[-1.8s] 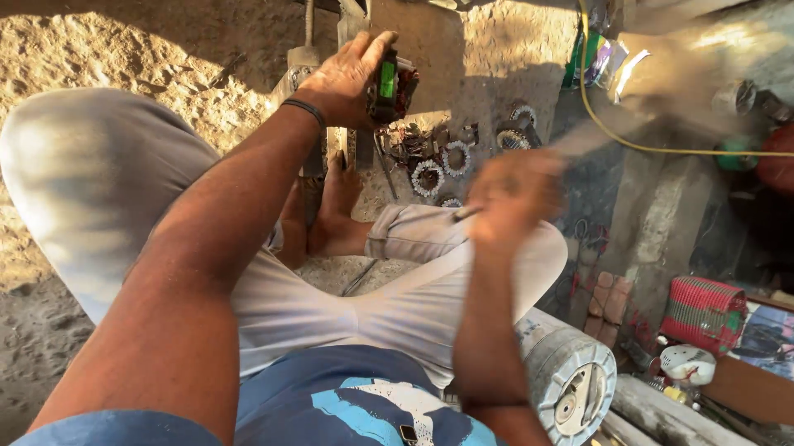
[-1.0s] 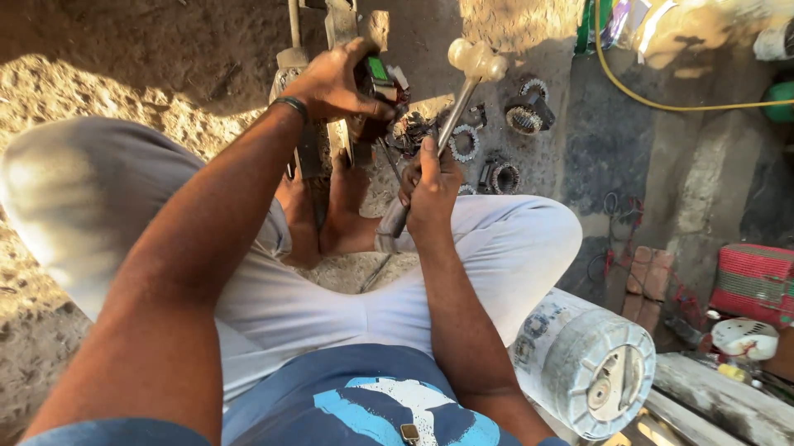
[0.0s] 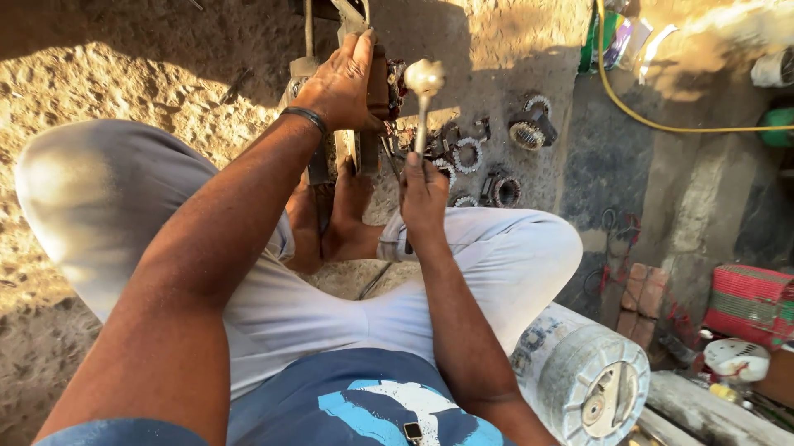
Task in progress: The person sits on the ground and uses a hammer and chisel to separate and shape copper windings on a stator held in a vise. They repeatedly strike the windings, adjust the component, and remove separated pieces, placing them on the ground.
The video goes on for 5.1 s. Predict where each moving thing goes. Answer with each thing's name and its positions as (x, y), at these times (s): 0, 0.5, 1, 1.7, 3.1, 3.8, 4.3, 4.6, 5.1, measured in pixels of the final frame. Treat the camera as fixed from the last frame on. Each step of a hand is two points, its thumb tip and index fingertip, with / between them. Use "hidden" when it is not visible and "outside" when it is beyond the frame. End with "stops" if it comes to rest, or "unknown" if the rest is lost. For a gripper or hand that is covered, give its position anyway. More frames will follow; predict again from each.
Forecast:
metal ball-peen hammer: (421, 139) (411, 147) (637, 242) (591, 182) (389, 147) (410, 136) (413, 131) (667, 182) (443, 126)
bundle of copper windings: (396, 87) (399, 84) (401, 87) (397, 88) (384, 102) (392, 99) (394, 105) (398, 104) (403, 112)
left hand: (384, 133)/(364, 29) (381, 126)/(370, 29) (381, 128)/(373, 35) (380, 134)/(372, 33) (369, 132)/(372, 35) (389, 87)/(378, 29) (370, 116)/(365, 6) (368, 121)/(365, 14) (373, 129)/(369, 22)
right hand: (411, 154)/(403, 176) (405, 153)/(396, 177) (564, 193)/(514, 198) (517, 162)/(480, 169) (393, 143)/(385, 167) (398, 150)/(395, 172) (403, 142)/(396, 165) (658, 211)/(578, 185) (432, 143)/(422, 159)

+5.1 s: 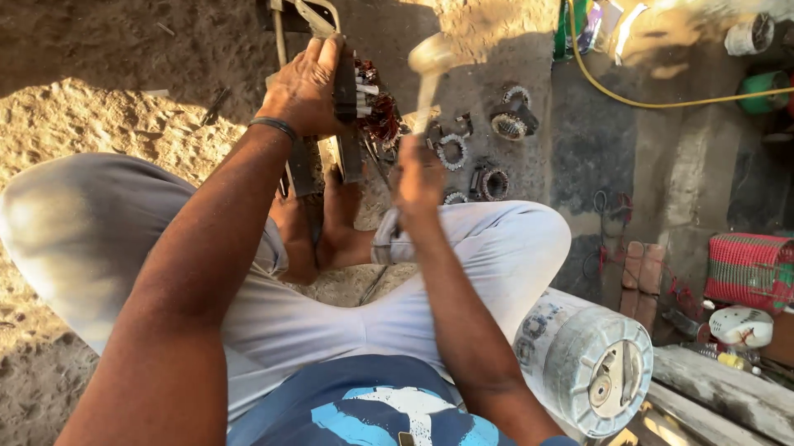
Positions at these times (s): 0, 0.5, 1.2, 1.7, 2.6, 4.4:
metal ball-peen hammer: (421, 124) (381, 137) (424, 138) (408, 143) (412, 143) (391, 160)
steel stator core with green label: (345, 84) (344, 85) (346, 90) (346, 83) (352, 86) (339, 105)
bundle of copper windings: (381, 114) (388, 122) (386, 130) (376, 110) (382, 124) hidden
left hand: (353, 133)/(336, 28) (351, 132)/(339, 30) (362, 123)/(349, 40) (359, 129)/(358, 30) (365, 115)/(358, 50) (348, 77)/(349, 71)
right hand: (412, 141)/(404, 158) (384, 135)/(379, 152) (403, 156)/(407, 176) (384, 159)/(388, 176) (393, 166)/(387, 187) (383, 168)/(379, 194)

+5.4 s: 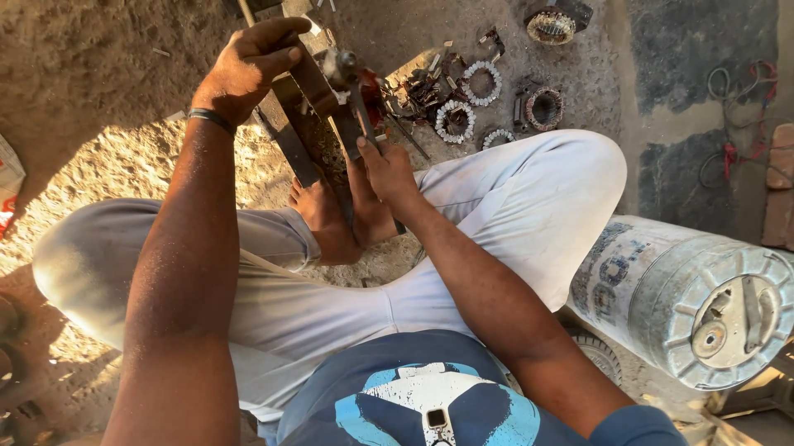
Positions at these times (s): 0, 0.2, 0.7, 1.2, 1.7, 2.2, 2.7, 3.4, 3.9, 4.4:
metal ball-peen hammer: (367, 130) (381, 130) (396, 139) (355, 186) (348, 186) (348, 186) (348, 186) (348, 186) (348, 186) hidden
steel stator core with green label: (301, 77) (302, 75) (291, 69) (286, 62) (294, 56) (299, 54) (305, 62) (307, 64) (304, 68) (328, 75)
bundle of copper windings: (371, 93) (391, 65) (391, 71) stops
left hand: (300, 53)/(306, 22) (302, 54)/(310, 21) (317, 55)/(260, 29) (314, 67)/(289, 32) (323, 60)/(304, 25) (338, 43)/(309, 25) (341, 49)/(317, 35) (337, 56)/(317, 37) (335, 54)/(319, 38) (350, 55)/(322, 41)
right hand: (363, 137)/(368, 164) (373, 132)/(373, 155) (380, 142)/(380, 150) (359, 137)/(372, 142) (321, 101)/(323, 76) (328, 93)/(336, 106) (338, 97)/(338, 107) (337, 108)/(346, 105) (345, 84)/(357, 114) (364, 70)/(350, 59)

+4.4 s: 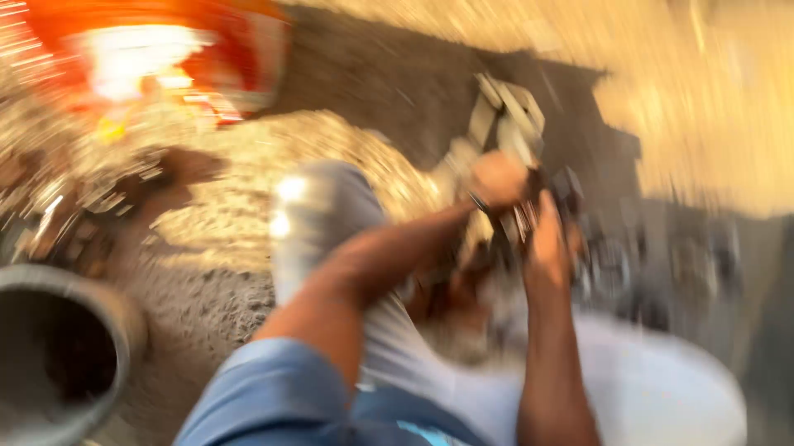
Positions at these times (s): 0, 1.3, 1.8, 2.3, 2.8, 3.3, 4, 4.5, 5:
steel stator core with green label: (519, 192) (538, 194) (528, 196) (533, 189) (528, 193) (528, 193) (535, 192) (526, 202) (525, 205)
left hand: (548, 192)/(531, 170) (551, 212)/(532, 188) (549, 208)/(532, 185) (566, 194)/(535, 162) (551, 208)/(526, 182) (538, 218)/(532, 198) (547, 205)/(562, 167) (542, 217)/(533, 197) (535, 217)/(527, 199)
right hand: (550, 207)/(541, 193) (583, 205)/(573, 196) (614, 206)/(603, 222) (586, 206)/(598, 206) (550, 196)/(538, 190) (556, 195)/(548, 185) (580, 181)/(572, 178) (617, 203)/(615, 207) (651, 220)/(646, 223)

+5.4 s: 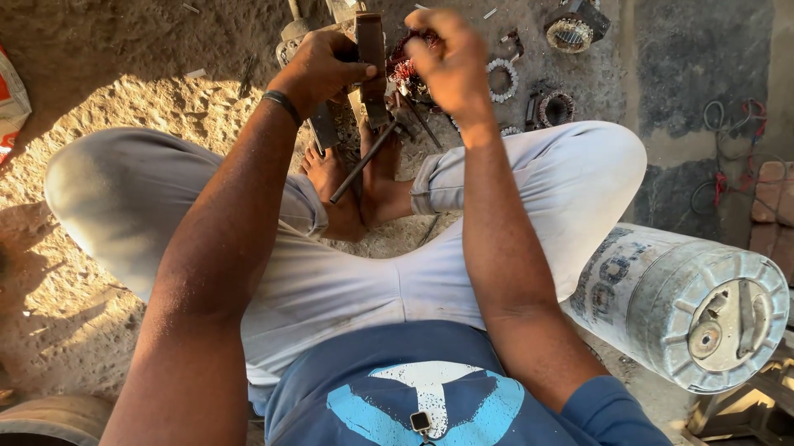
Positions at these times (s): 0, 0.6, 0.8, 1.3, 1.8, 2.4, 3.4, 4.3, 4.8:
steel stator core with green label: (368, 58) (369, 57) (372, 53) (367, 45) (386, 31) (381, 34) (356, 34) (338, 43) (328, 48)
left hand: (380, 65)/(369, 54) (351, 63)/(360, 45) (360, 61)/(365, 43) (389, 34)/(381, 33) (405, 19)/(383, 29) (401, 30)/(381, 34) (392, 39)/(369, 44) (314, 72)/(297, 95) (342, 22)/(328, 62)
right hand: (408, 34)/(412, 9) (388, 57)/(392, 55) (391, 53)/(396, 54) (402, 62)/(402, 51) (407, 61)/(419, 58) (420, 62)/(417, 61) (491, 69)/(488, 69) unknown

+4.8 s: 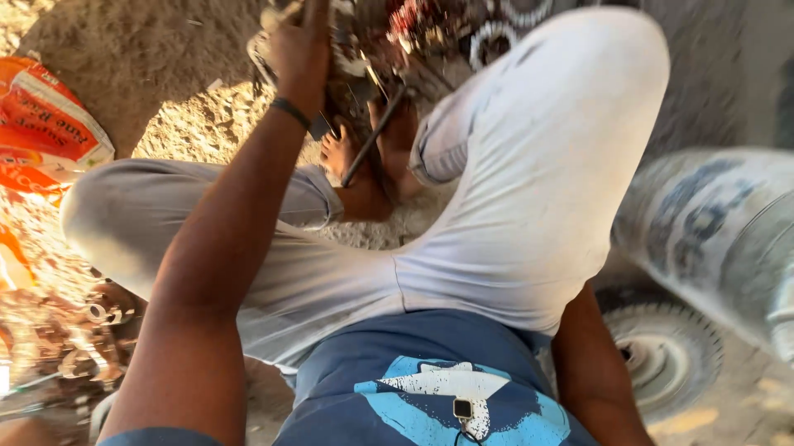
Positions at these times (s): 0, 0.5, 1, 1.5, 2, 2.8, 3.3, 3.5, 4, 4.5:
steel stator core with green label: (316, 25) outside outside outside outside outside (213, 4) outside (190, 5) outside
red-handled pliers: hidden outside (311, 68) (314, 63) (308, 74) (411, 38) (382, 65) (363, 54) (314, 78) (311, 63)
left hand: outside/(322, 39) outside outside outside outside outside outside outside outside outside
right hand: (536, 195)/(543, 195) (709, 78)/(710, 69) (314, 124)/(312, 105) (314, 111)/(324, 102) (314, 123)/(313, 92) (398, 52)/(400, 57) (384, 87)/(373, 87) (363, 103)/(359, 80) (318, 122)/(324, 101) (335, 113)/(331, 119)

